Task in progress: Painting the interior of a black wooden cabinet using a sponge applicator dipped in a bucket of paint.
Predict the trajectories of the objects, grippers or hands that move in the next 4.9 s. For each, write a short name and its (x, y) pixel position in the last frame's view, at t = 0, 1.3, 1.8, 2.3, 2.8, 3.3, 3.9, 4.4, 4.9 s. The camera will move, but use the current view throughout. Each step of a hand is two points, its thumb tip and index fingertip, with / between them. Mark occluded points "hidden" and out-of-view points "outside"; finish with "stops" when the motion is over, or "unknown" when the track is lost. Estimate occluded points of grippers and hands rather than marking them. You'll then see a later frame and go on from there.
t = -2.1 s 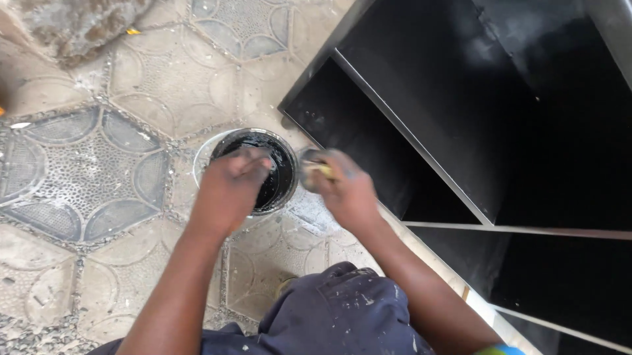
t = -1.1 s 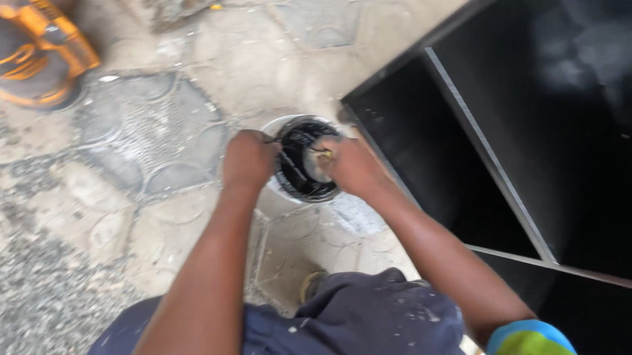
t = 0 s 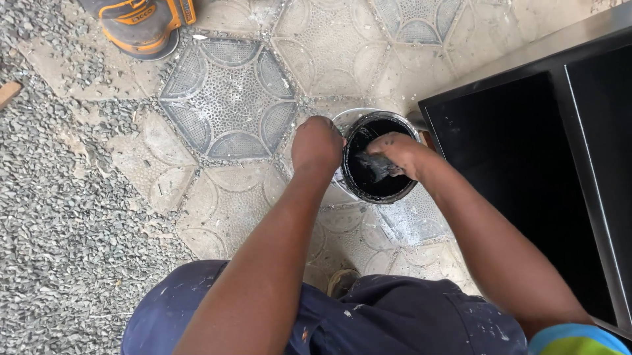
paint-soaked sponge applicator: (377, 166) (371, 178) (377, 164) (421, 172) (478, 141) (460, 119) (499, 222) (498, 219) (475, 114)
bucket of black paint: (380, 158) (380, 158) (382, 155) (347, 134) (323, 117) stops
left hand: (331, 135)/(331, 142) (328, 131)/(330, 139) (336, 135)/(331, 132) (296, 121)/(295, 126) (434, 126)/(434, 136) (410, 182)/(411, 189) (414, 178)/(417, 170) (428, 202)/(429, 192) (460, 199)/(459, 188)
right hand: (366, 152)/(365, 152) (363, 165)/(359, 171) (372, 153)/(368, 161) (425, 170)/(410, 155) (482, 140)/(485, 139) (466, 120)/(467, 113) (495, 216)/(498, 220) (492, 225)/(490, 233) (475, 126)/(471, 135)

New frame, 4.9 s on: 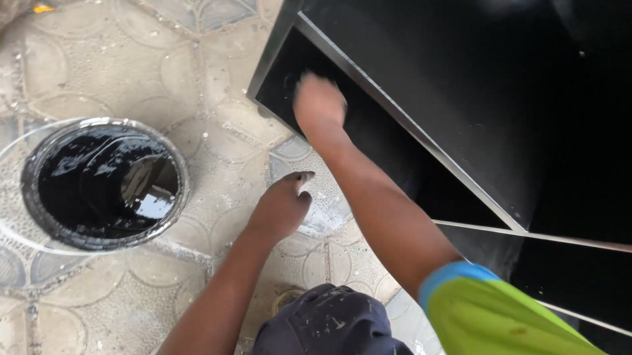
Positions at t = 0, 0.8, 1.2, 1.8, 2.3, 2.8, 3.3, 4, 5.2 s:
paint-soaked sponge applicator: (304, 83) (372, 167) (401, 202) (340, 174) (360, 215) (174, 209) (117, 183) (140, 183) (125, 217)
left hand: (309, 197)/(313, 178) (330, 189)/(331, 167) (335, 207)/(334, 188) (305, 217)/(305, 200) (264, 232)/(264, 215) (18, 230)/(18, 222) (21, 229)/(19, 230) (9, 234)/(10, 236) (27, 215)/(29, 220)
right hand: (311, 96)/(315, 105) (358, 120)/(361, 122) (403, 214)/(405, 218) (340, 175)/(341, 165) (351, 219)/(359, 206) (175, 220)/(182, 192) (119, 178)/(134, 180) (128, 186)/(127, 171) (93, 218)/(106, 215)

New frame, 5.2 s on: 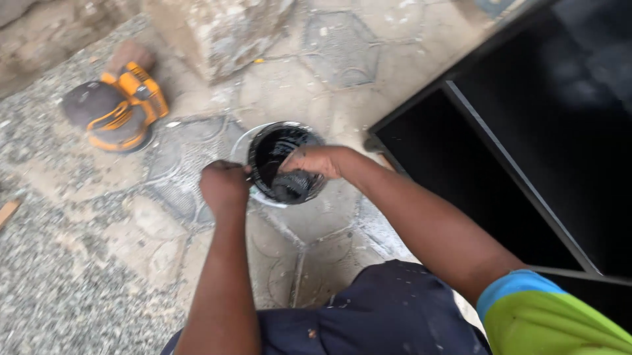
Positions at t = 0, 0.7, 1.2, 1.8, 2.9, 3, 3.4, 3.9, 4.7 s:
paint-soaked sponge applicator: (292, 184) (470, 212) (623, 258) (575, 156) hidden hidden (446, 142) (538, 30) (507, 97)
left hand: (244, 168)/(242, 171) (412, 171)/(406, 167) (545, 179)/(535, 164) (461, 126)/(474, 126) (399, 100)/(415, 105) (396, 100)/(412, 105) (352, 102)/(367, 104) (435, 96)/(455, 108) (414, 98)/(429, 100)
right hand: (280, 178)/(279, 181) (482, 225)/(468, 198) (626, 257)/(619, 245) (592, 154)/(581, 143) (513, 53)/(509, 44) (514, 54)/(513, 45) (454, 136)/(445, 127) (535, 37)/(550, 33) (520, 101)/(520, 102)

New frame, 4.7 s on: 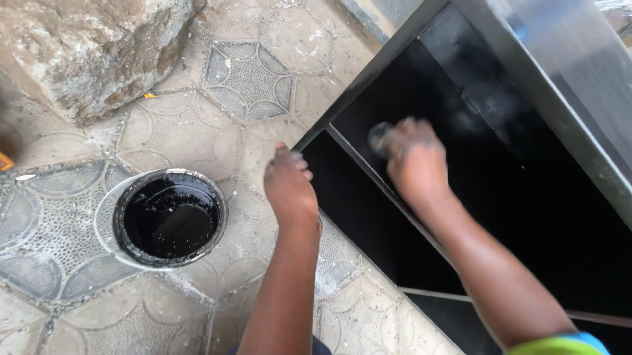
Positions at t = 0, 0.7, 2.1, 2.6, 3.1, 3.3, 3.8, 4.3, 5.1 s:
paint-soaked sponge applicator: (383, 139) (354, 127) (466, 332) (355, 267) (172, 224) (161, 216) (157, 220) (174, 241) (198, 236)
bucket of black paint: (170, 219) (170, 219) (170, 219) (170, 219) (170, 219) (170, 219) (170, 219) (170, 219) (178, 208)
left hand: (280, 147)/(299, 147) (267, 140)/(292, 142) (355, 188)/(350, 186) (188, 237)/(189, 239) (112, 251)/(117, 243) (111, 252)/(113, 247) (104, 254)/(107, 249) (103, 256)/(107, 253) (123, 249)/(125, 255)
right hand: (394, 143)/(394, 143) (359, 129)/(359, 128) (470, 337)/(474, 329) (356, 267)/(356, 264) (163, 223)/(165, 209) (161, 214)/(167, 212) (157, 220)/(163, 219) (156, 244)/(156, 238) (180, 224)/(179, 228)

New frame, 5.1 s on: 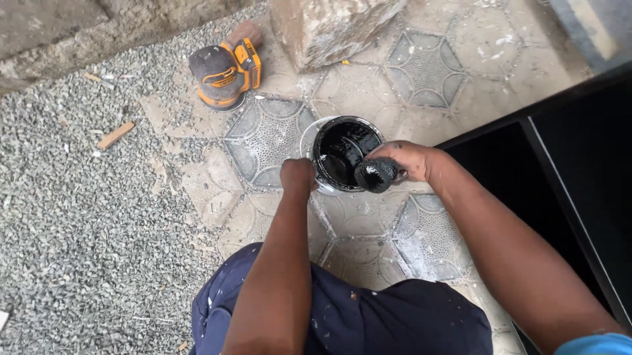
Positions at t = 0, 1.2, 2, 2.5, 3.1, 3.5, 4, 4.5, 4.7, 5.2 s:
paint-soaked sponge applicator: (376, 175) (396, 202) outside outside outside outside outside outside outside outside
bucket of black paint: (348, 155) (403, 195) (398, 187) stops
left hand: (309, 168)/(307, 173) (363, 186)/(359, 192) (618, 226)/(592, 229) (582, 209)/(580, 213) outside/(629, 258) outside outside outside outside outside
right hand: (369, 160)/(364, 164) (389, 192)/(395, 200) outside outside outside outside outside outside outside outside

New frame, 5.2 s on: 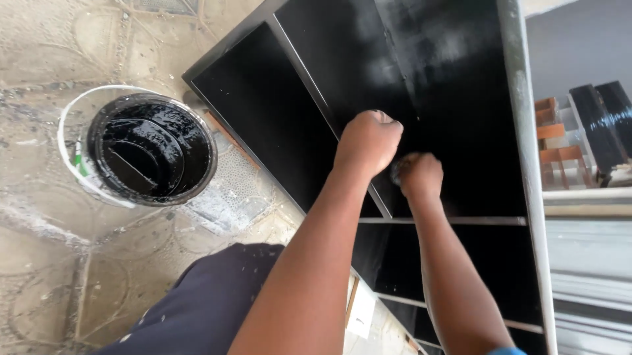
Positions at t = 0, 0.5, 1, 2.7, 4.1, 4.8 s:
paint-soaked sponge applicator: (400, 172) (416, 122) (391, 214) (387, 115) (310, 199) (145, 202)
bucket of black paint: (151, 149) (151, 149) (151, 149) (151, 149) (151, 149) (143, 159)
left hand: (396, 129)/(391, 127) (391, 93)/(392, 94) (366, 110)/(363, 112) (341, 88)/(333, 102) (167, 61)/(157, 63) (81, 160)/(68, 152)
right hand: (408, 161)/(406, 166) (419, 118)/(417, 112) (388, 212)/(386, 210) (384, 112)/(392, 117) (309, 200)/(304, 185) (156, 192)/(154, 181)

